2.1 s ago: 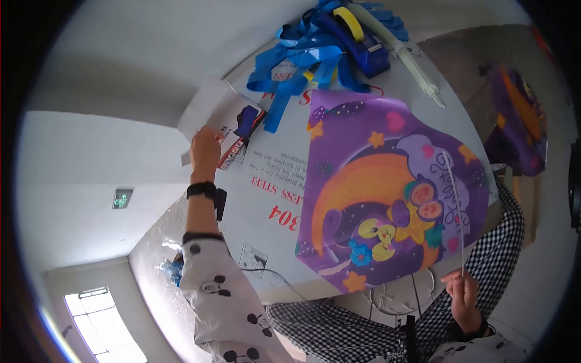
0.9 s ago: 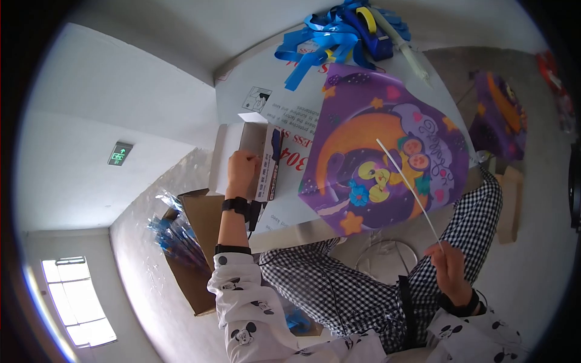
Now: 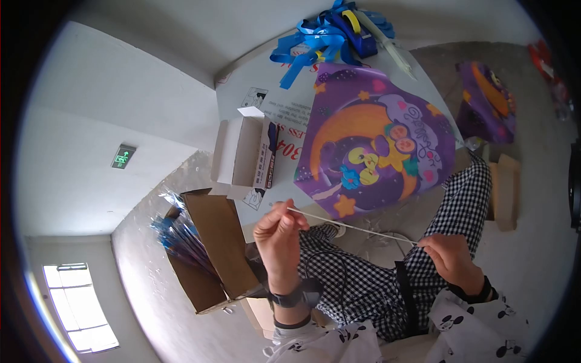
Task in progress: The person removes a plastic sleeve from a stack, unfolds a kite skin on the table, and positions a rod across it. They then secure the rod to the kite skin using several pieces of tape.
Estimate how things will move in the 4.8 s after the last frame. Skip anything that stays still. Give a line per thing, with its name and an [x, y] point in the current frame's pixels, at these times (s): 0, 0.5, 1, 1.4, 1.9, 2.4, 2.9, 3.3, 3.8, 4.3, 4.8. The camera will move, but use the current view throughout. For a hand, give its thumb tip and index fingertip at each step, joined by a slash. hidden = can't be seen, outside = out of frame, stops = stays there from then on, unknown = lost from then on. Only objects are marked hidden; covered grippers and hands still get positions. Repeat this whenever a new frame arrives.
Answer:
thin white rod: [354, 228] [375, 249] [383, 246] [342, 216] [340, 164] [332, 166] [333, 166] [335, 166] [333, 167] [335, 165] [348, 162]
left hand: [285, 219]/[285, 200] [311, 242]/[314, 230] [323, 238]/[321, 229] [372, 221]/[372, 214] [329, 190]/[326, 182] [324, 189]/[321, 172] stops
right hand: [424, 248]/[424, 244] [438, 262]/[436, 259] [442, 255]/[441, 248] [415, 229]/[417, 224] [379, 151]/[380, 150] [368, 154]/[368, 153] [368, 153]/[369, 153] [367, 155]/[368, 153] [361, 156]/[362, 155] [364, 157]/[360, 152] [388, 163]/[384, 152]

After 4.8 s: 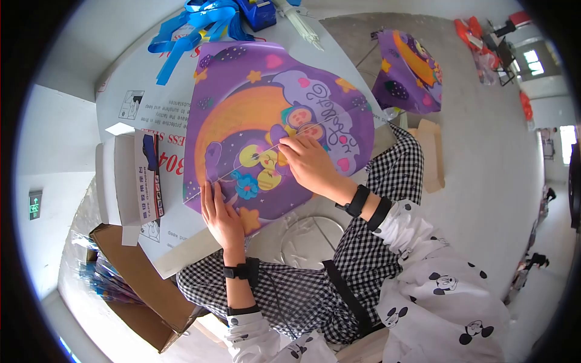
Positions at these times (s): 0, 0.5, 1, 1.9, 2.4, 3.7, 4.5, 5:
left hand: [222, 204]/[216, 184] [223, 205]/[218, 183] [223, 204]/[218, 183] [224, 204]/[217, 183] [223, 205]/[215, 184] [223, 205]/[215, 184] [218, 230]/[216, 216] [224, 208]/[219, 194]
right hand: [291, 160]/[284, 147] [295, 159]/[287, 145] [294, 157]/[286, 144] [294, 157]/[285, 144] [292, 157]/[283, 144] [294, 159]/[285, 145] [342, 150]/[334, 129] [248, 8]/[250, 3]

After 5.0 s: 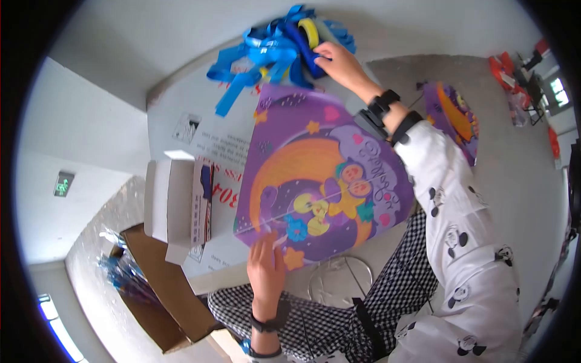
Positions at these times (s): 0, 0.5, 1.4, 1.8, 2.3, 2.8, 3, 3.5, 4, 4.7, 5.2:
thin white rod: [295, 212] [270, 219] [301, 209] [299, 209] [314, 207] [313, 202] [312, 204] [304, 207] [304, 207] [319, 201] [312, 205]
left hand: [278, 249]/[276, 236] [309, 223]/[301, 199] [289, 232]/[258, 205] [285, 235]/[253, 207] [274, 244]/[253, 218] [288, 241]/[278, 220] stops
right hand: [314, 60]/[315, 54] [321, 218]/[315, 202] [352, 203]/[357, 172] [351, 202]/[357, 172] [436, 154]/[447, 132] [379, 181]/[384, 173] [380, 178]/[385, 173] [381, 177]/[382, 175] [382, 177]/[383, 175] [383, 179]/[389, 169] [384, 175]/[386, 174]

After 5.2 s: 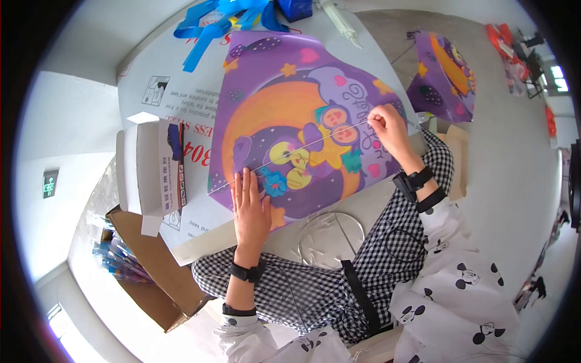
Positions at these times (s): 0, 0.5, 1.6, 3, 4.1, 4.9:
left hand: [266, 198]/[253, 174] [266, 198]/[251, 173] [263, 212]/[245, 182] [285, 259]/[284, 224] outside/[295, 7] outside/[299, 3]
right hand: [371, 121]/[374, 119] [371, 121]/[372, 118] [424, 127]/[417, 93] outside [348, 11]/[341, 19] [416, 192]/[415, 195]

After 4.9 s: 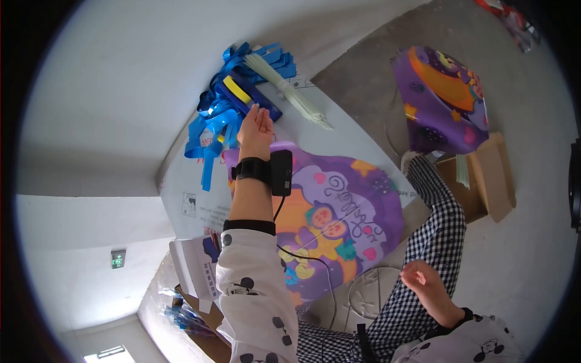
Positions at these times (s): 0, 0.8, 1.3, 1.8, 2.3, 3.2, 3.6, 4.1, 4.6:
strip of clear tape: hidden [392, 314] [285, 310] [279, 280] [285, 264] [287, 264] [278, 272] [274, 270] [274, 269]
left hand: [253, 105]/[258, 109] [130, 324]/[130, 320] [216, 337]/[214, 333] [223, 305]/[224, 305] [227, 302]/[229, 301] [230, 301]/[231, 299] [228, 302]/[230, 301] [227, 298]/[230, 297] [226, 296]/[229, 296]
right hand: [402, 278]/[405, 279] [427, 294]/[433, 287] [382, 245]/[378, 230] [363, 217]/[363, 213] [357, 208]/[356, 203] stops

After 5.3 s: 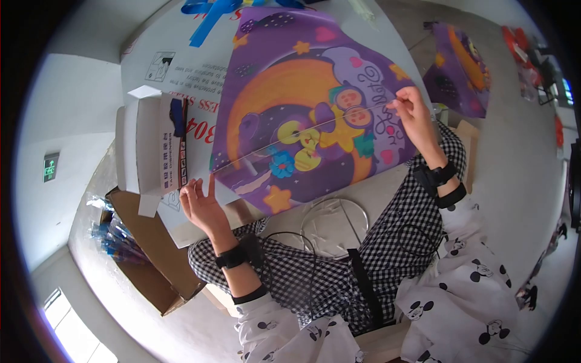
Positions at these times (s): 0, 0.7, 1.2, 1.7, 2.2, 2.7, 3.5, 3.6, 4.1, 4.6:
strip of clear tape: [288, 142] [294, 139] [292, 138] [291, 138] [290, 139] [290, 139] [254, 165] [248, 165] [243, 171] [259, 167]
left hand: [186, 190]/[190, 190] [189, 190]/[193, 189] [188, 190]/[192, 191] [187, 190]/[191, 189] [185, 190]/[188, 190] [194, 194]/[196, 194] [262, 194]/[258, 180] [261, 192]/[259, 176] [242, 187]/[216, 161] [259, 174]/[232, 147]
right hand: [396, 102]/[398, 95] [396, 99]/[398, 94] [395, 99]/[397, 94] [396, 100]/[397, 94] [394, 102]/[397, 93] [387, 108]/[396, 95] [279, 177]/[263, 162] [271, 174]/[260, 162] [268, 169]/[269, 167] [298, 162]/[300, 160]

